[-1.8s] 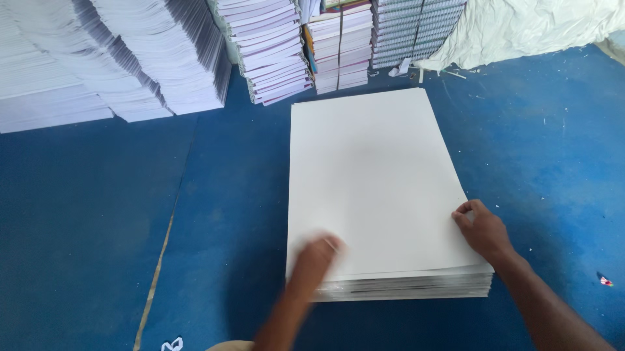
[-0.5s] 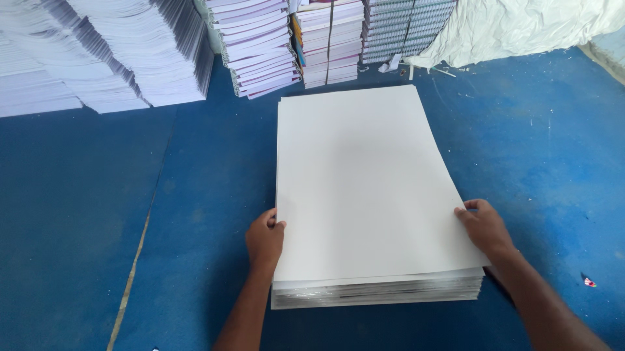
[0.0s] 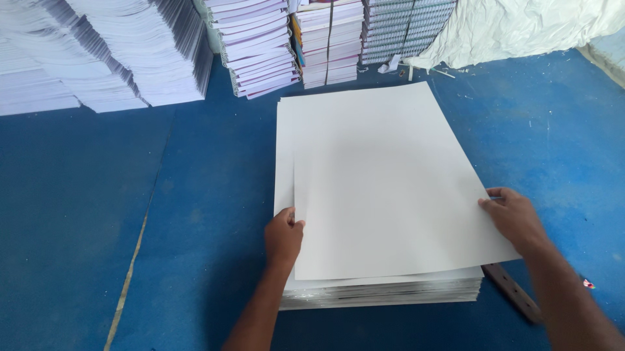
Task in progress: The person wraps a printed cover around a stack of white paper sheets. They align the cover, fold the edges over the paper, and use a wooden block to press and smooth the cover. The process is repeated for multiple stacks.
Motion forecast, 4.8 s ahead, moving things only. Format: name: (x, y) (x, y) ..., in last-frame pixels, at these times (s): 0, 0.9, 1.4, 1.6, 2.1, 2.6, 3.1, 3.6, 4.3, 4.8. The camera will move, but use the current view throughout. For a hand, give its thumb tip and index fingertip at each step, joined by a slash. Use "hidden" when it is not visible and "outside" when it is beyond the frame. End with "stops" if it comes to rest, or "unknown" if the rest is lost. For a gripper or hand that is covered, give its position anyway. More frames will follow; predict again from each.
printed cover sheet with white back: (387, 182) (391, 179) (394, 179) (394, 179) (392, 162) (379, 164) (369, 164) (367, 165) (364, 169) (364, 171)
left hand: (302, 222)/(293, 208) (321, 222)/(311, 207) (333, 223)/(322, 208) (334, 224)/(322, 208) (335, 223)/(326, 215) (344, 189)/(344, 203) (345, 191)/(342, 203) (340, 194)/(336, 207) (338, 201)/(326, 205) (335, 203)/(326, 201)
right hand: (482, 201)/(489, 197) (459, 179)/(467, 174) (400, 191)/(421, 173) (384, 200)/(406, 176) (362, 219)/(379, 179) (346, 232)/(357, 190) (342, 220)/(352, 198) (370, 189)/(383, 151) (360, 194)/(375, 157) (359, 195)/(373, 158)

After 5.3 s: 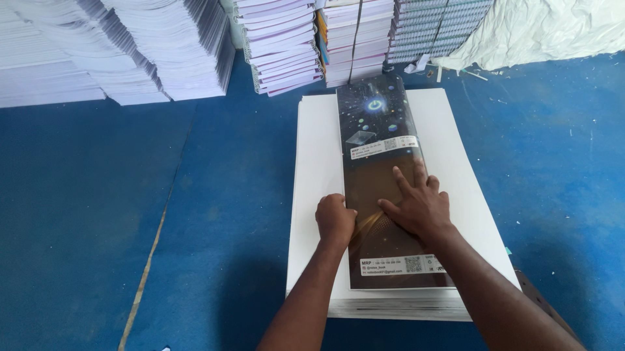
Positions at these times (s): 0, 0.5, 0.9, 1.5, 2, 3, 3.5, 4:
left hand: (354, 211)/(344, 201) (353, 210)/(342, 198) (349, 211)/(342, 199) (344, 209)/(343, 198) (369, 216)/(357, 189) (376, 222)/(370, 186) (378, 224)/(373, 189) (370, 226)/(372, 187)
right hand: (381, 204)/(397, 167) (382, 204)/(399, 168) (380, 204)/(398, 169) (378, 206)/(396, 169) (378, 207)/(396, 171) (379, 209)/(396, 174) (452, 201)/(455, 201) (538, 295)/(556, 291)

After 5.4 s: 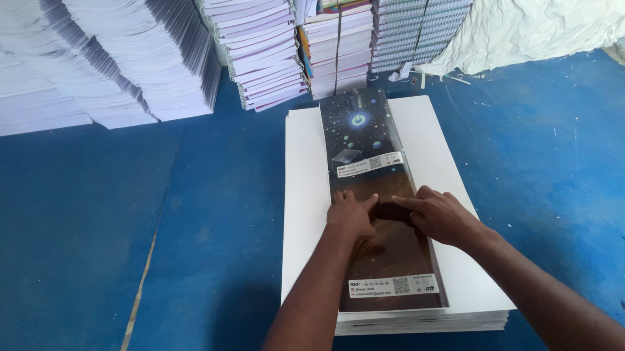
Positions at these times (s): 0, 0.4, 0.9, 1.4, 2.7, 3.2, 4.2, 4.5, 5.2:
dark brown wooden block: (408, 213) (406, 213) (411, 210) (433, 223) (416, 206) (415, 182) (412, 143) (409, 135) (403, 114)
left hand: (371, 234)/(376, 194) (371, 236)/(376, 197) (372, 234)/(378, 200) (368, 237)/(378, 203) (374, 250)/(375, 200) stops
right hand: (413, 210)/(394, 198) (413, 217)/(397, 200) (419, 213)/(403, 198) (425, 218)/(416, 216) (414, 213)/(407, 194) (412, 186)/(410, 171) (409, 151)/(413, 137) (407, 143)/(410, 130) (399, 123)/(405, 111)

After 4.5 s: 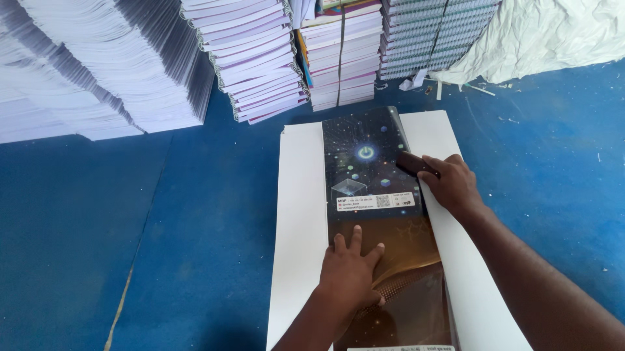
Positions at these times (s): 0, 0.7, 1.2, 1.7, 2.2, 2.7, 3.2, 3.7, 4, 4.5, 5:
dark brown wooden block: (426, 170) (419, 145) (418, 135) (416, 125) (416, 129) (415, 143) (416, 158) (417, 172) (420, 181) (425, 198) (430, 218)
left hand: (381, 307)/(382, 244) (382, 306)/(381, 247) (380, 310)/(381, 249) (379, 303)/(380, 248) (378, 306)/(382, 245) (383, 307)/(383, 243) (382, 307)/(383, 243) (381, 309)/(382, 243) (378, 309)/(381, 242) (377, 310)/(363, 230) (378, 311)/(364, 228)
right hand: (422, 174)/(426, 158) (413, 148)/(420, 134) (412, 138)/(419, 125) (411, 127)/(418, 116) (409, 132)/(417, 120) (411, 145)/(415, 133) (412, 162)/(414, 147) (414, 176)/(415, 161) (414, 186)/(415, 168) (421, 204)/(420, 186) (426, 224)/(422, 204)

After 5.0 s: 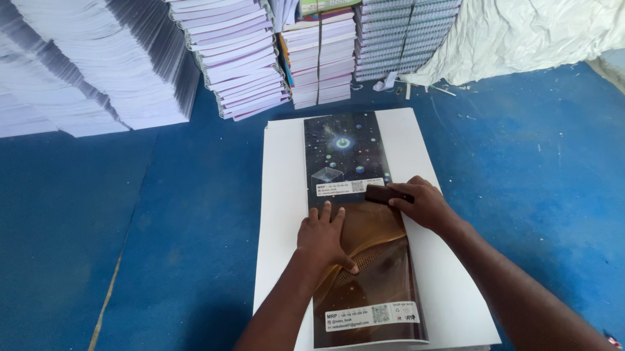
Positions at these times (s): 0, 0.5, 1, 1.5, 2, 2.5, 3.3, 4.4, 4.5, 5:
dark brown wooden block: (396, 197) (401, 221) (407, 237) (411, 251) (415, 261) (420, 278) (425, 309) (420, 295) (419, 272) (471, 236)
right hand: (393, 202)/(390, 185) (398, 226)/(393, 208) (404, 241)/(398, 223) (409, 255)/(401, 236) (415, 266)/(405, 244) (421, 284)/(407, 260) (425, 313)/(405, 294) (421, 300)/(409, 291) (423, 277)/(414, 267) (471, 227)/(473, 221)

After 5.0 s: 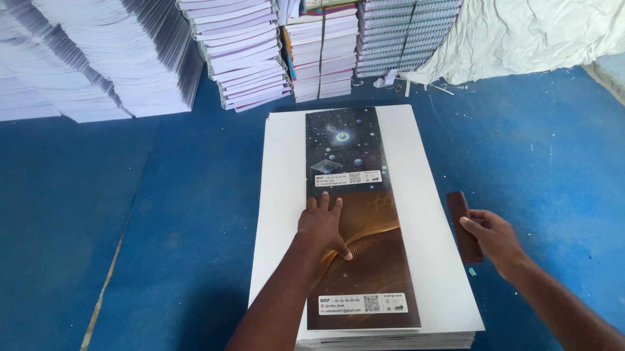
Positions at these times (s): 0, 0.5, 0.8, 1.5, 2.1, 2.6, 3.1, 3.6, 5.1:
printed cover sheet with white back: (353, 206) (353, 206) (353, 204) (354, 206) (353, 201) (343, 193) (301, 197) (244, 193) (195, 226)
dark brown wooden block: (464, 227) (467, 241) stops
left hand: (346, 261)/(337, 197) (347, 261)/(338, 197) (347, 261)/(338, 196) (346, 262)/(337, 198) (369, 225)/(345, 194) (382, 196)/(357, 171) (302, 179)/(299, 146) (205, 189)/(204, 158) (145, 235)/(147, 215)
right hand: (465, 220)/(467, 214) (467, 235)/(478, 222) (428, 224)/(434, 212) (395, 246)/(406, 229) (394, 239)/(392, 228) (387, 237)/(375, 216) (390, 237)/(387, 222) stops

